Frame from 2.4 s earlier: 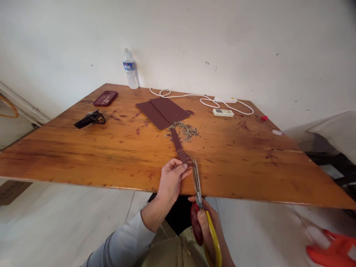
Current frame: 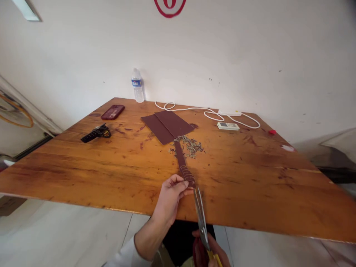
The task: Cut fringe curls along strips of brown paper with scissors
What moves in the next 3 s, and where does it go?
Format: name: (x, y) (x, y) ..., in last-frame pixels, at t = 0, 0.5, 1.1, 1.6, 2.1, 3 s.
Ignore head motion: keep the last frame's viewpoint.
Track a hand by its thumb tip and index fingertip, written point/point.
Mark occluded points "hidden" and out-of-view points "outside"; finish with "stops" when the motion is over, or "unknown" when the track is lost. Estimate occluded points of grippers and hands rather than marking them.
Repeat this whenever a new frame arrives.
left hand: (196, 182)/(184, 185) (195, 182)/(184, 186) (196, 182)/(185, 186) (198, 182)/(188, 186) (198, 183)/(189, 186) (198, 183)/(191, 187)

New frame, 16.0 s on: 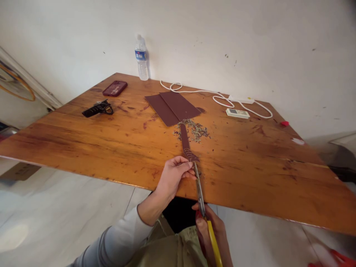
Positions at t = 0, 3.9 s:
fringed brown paper strip: (186, 145) (187, 157)
left hand: (199, 163)/(191, 166) (204, 184)/(192, 186)

